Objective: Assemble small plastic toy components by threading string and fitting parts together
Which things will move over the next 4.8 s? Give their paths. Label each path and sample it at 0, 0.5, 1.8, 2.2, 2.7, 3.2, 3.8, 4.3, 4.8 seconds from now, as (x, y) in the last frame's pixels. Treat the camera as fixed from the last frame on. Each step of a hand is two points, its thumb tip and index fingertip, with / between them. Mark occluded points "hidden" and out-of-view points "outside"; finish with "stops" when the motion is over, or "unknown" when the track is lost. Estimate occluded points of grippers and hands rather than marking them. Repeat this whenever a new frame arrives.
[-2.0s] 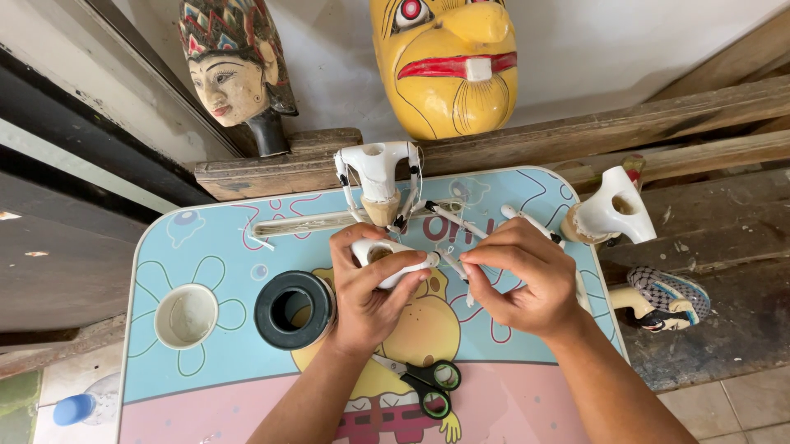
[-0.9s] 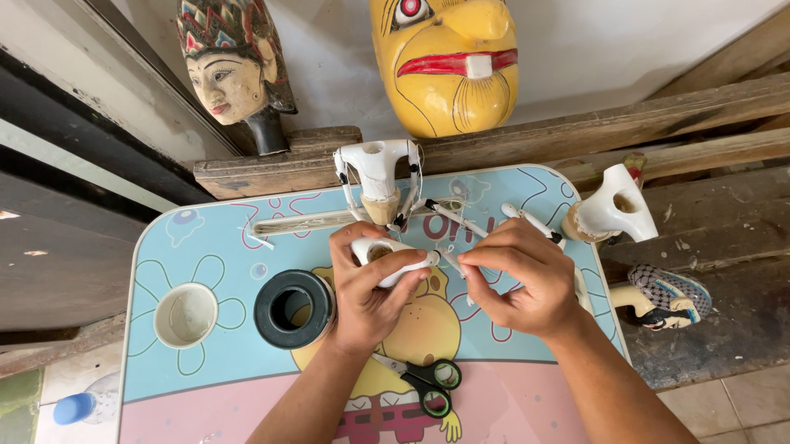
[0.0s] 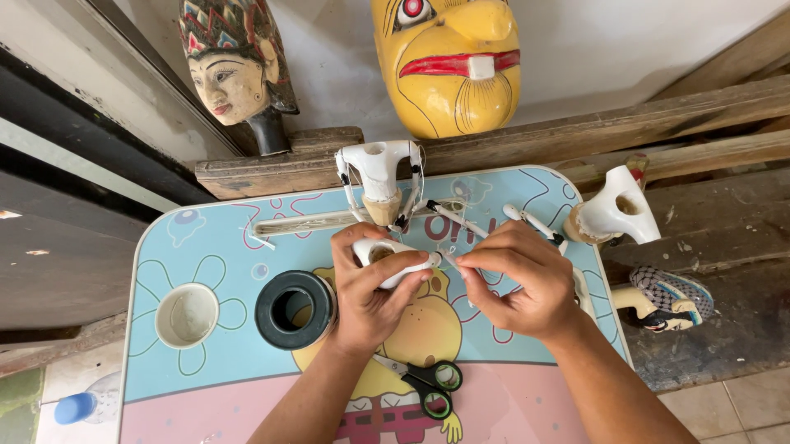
white jointed puppet arm: (464, 275) (464, 275) (471, 279) (467, 287) (470, 287) (471, 290) (479, 278) (477, 281) (475, 284)
right hand: (465, 258)/(458, 263) (465, 251)/(456, 259) (459, 254)/(447, 261) (450, 262)/(447, 262) (453, 258)/(444, 252) (456, 254)/(444, 257) (447, 261)/(440, 250) (445, 262)/(438, 261) (441, 270)/(441, 259)

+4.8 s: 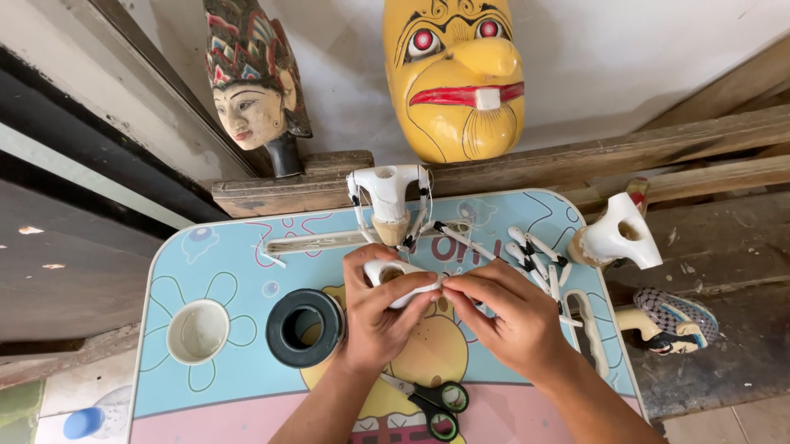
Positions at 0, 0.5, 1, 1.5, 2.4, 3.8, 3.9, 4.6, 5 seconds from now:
white puppet torso: (400, 279) (400, 279) (399, 279) (398, 277) (401, 280) (417, 285) (432, 285) (398, 279) (401, 280)
white jointed puppet arm: (483, 305) (484, 305) (479, 309) (479, 306) (476, 303) (477, 290) (474, 288) (463, 276) (472, 279)
left hand: (436, 290)/(431, 275) (436, 290)/(431, 275) (437, 291)/(432, 276) (435, 290)/(430, 274) (439, 293)/(434, 277) (433, 298)/(404, 276) (450, 296)/(424, 279) (417, 288)/(417, 267) (421, 290)/(421, 273)
right hand: (449, 291)/(449, 280) (459, 286)/(455, 281) (454, 292)/(450, 285) (457, 290)/(454, 282) (455, 292)/(454, 286) (453, 286)/(452, 266) (465, 284)/(465, 262) (459, 274)/(454, 264) (453, 278)/(449, 264)

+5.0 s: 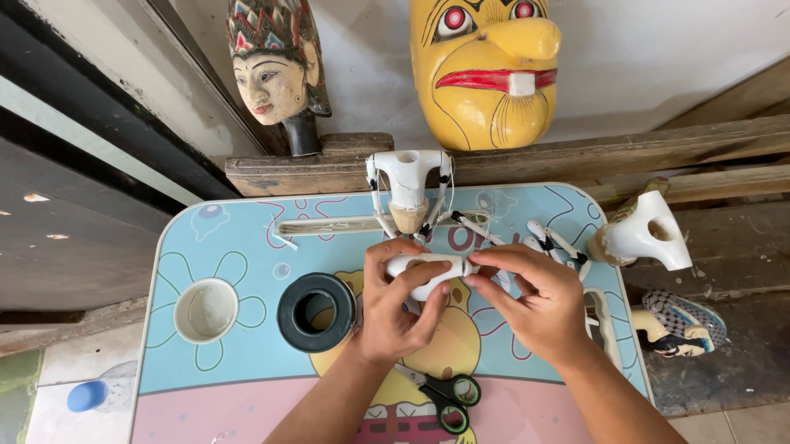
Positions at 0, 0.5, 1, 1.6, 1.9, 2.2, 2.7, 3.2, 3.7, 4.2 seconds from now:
white jointed puppet arm: (496, 274) (485, 284) (492, 287) (500, 290) (499, 289) (498, 289) (497, 288) (500, 284) hidden hidden
left hand: (443, 282)/(445, 265) (461, 296)/(448, 263) (459, 297)/(460, 280) (455, 296)/(457, 284) (456, 295)/(455, 281) stops
right hand: (476, 272)/(474, 257) (464, 290)/(464, 275) (467, 302)/(470, 283) (472, 301)/(471, 279) (476, 294)/(477, 284) (476, 291)/(476, 284) (471, 298)/(471, 274) (478, 286)/(476, 269) (473, 286)/(473, 281) (477, 285)/(479, 279)

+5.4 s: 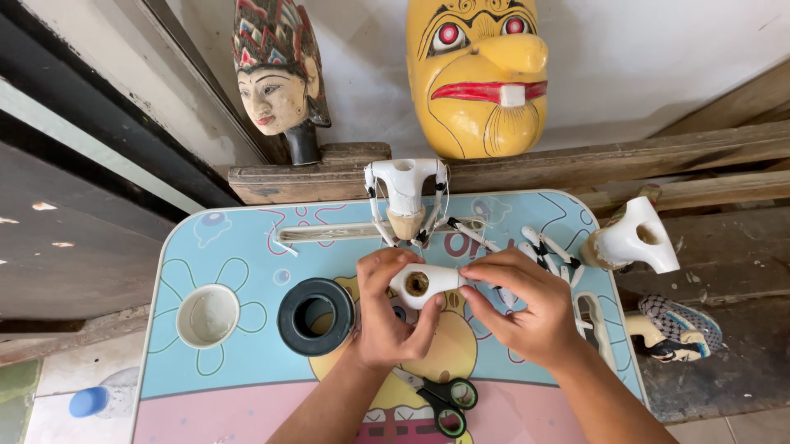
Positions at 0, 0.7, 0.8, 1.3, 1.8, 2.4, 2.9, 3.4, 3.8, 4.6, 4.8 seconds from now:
black spool of white string: (317, 317) (317, 317) (317, 317) (317, 317) (317, 317) (317, 317) (328, 316) (374, 358) (402, 343) stops
left hand: (436, 296)/(406, 263) (445, 293)/(409, 243) (441, 293)/(409, 243) (428, 292)/(415, 242) (422, 298)/(402, 256) (379, 287)/(373, 240) (346, 356)/(337, 283) (377, 406)/(394, 322) (421, 370)/(402, 299) (415, 346)/(386, 308) (415, 351)/(386, 311)
right hand: (464, 289)/(465, 272) (467, 275)/(469, 259) (467, 275)/(470, 259) (475, 279)/(474, 255) (524, 262)/(495, 237) (555, 261)/(523, 243) (558, 274)/(523, 255) (547, 316)/(514, 297) (461, 345)/(461, 327) (494, 349)/(501, 354) (523, 354)/(523, 357)

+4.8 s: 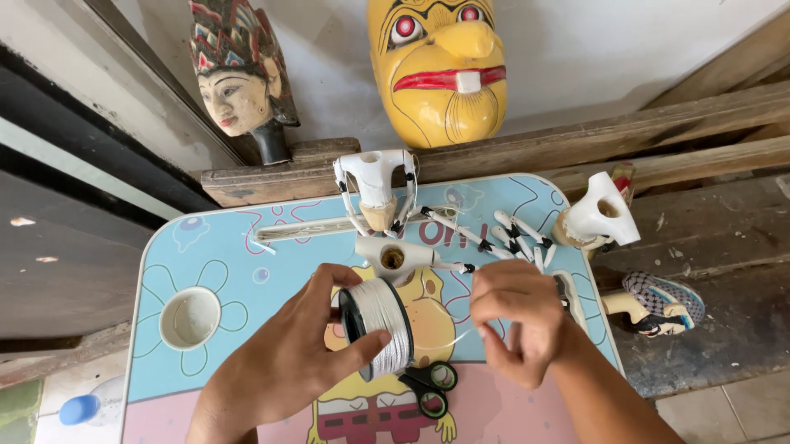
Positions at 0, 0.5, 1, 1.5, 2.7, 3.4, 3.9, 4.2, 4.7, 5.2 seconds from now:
black spool of white string: (375, 327) (376, 369) (356, 352) (356, 347) (335, 340) (339, 344) (339, 352) (340, 346) stops
left hand: (384, 334)/(357, 297) (374, 416)/(386, 319) (364, 385)/(381, 323) (364, 383)/(374, 317) (365, 305)/(303, 321) (361, 348)/(351, 295) (314, 339)/(347, 316) (320, 332)/(342, 311) (336, 332)/(344, 307) (329, 330)/(342, 321)
right hand: (487, 327)/(486, 330) (512, 288)/(515, 293) (502, 288)/(498, 294) (484, 299)/(466, 302) (461, 323)/(458, 331) (429, 348)/(420, 337) (422, 337)/(431, 339) (414, 343)/(410, 340) (420, 328)/(438, 334) (426, 408)/(436, 386)

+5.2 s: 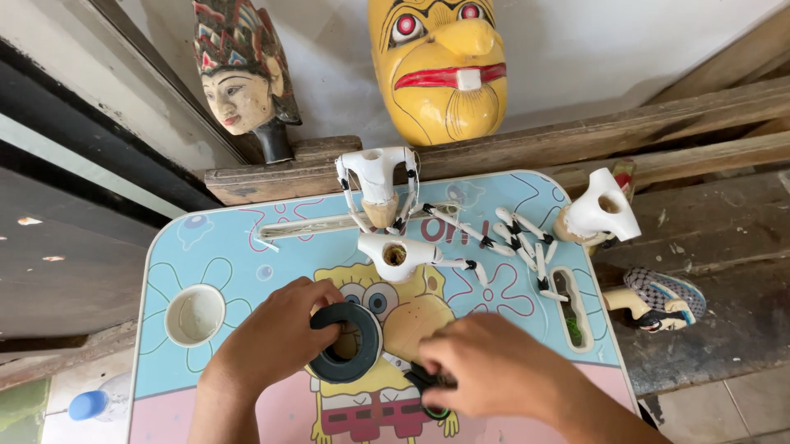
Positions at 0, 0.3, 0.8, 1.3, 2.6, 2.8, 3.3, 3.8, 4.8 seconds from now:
black spool of white string: (344, 342) (343, 343) (342, 348) (359, 358) (369, 359) stops
black and green scissors: (421, 376) (427, 370) (440, 368) (439, 360) (437, 365) (440, 366) (435, 366) (433, 359) (429, 367)
left hand: (330, 327)/(343, 318) (326, 330)/(339, 317) (350, 341)/(355, 296) (388, 414)/(386, 325) (389, 368)/(411, 335) (388, 367)/(408, 333) (386, 361)/(409, 329) (382, 364)/(408, 320) (379, 364)/(404, 315)
right hand: (427, 402)/(437, 381) (457, 376)/(446, 368) (476, 371)/(470, 373) (469, 371)/(462, 373) (468, 380)/(458, 374) (472, 382)/(461, 374) (456, 386)/(464, 382) (443, 381)/(453, 378) (444, 386)/(450, 387)

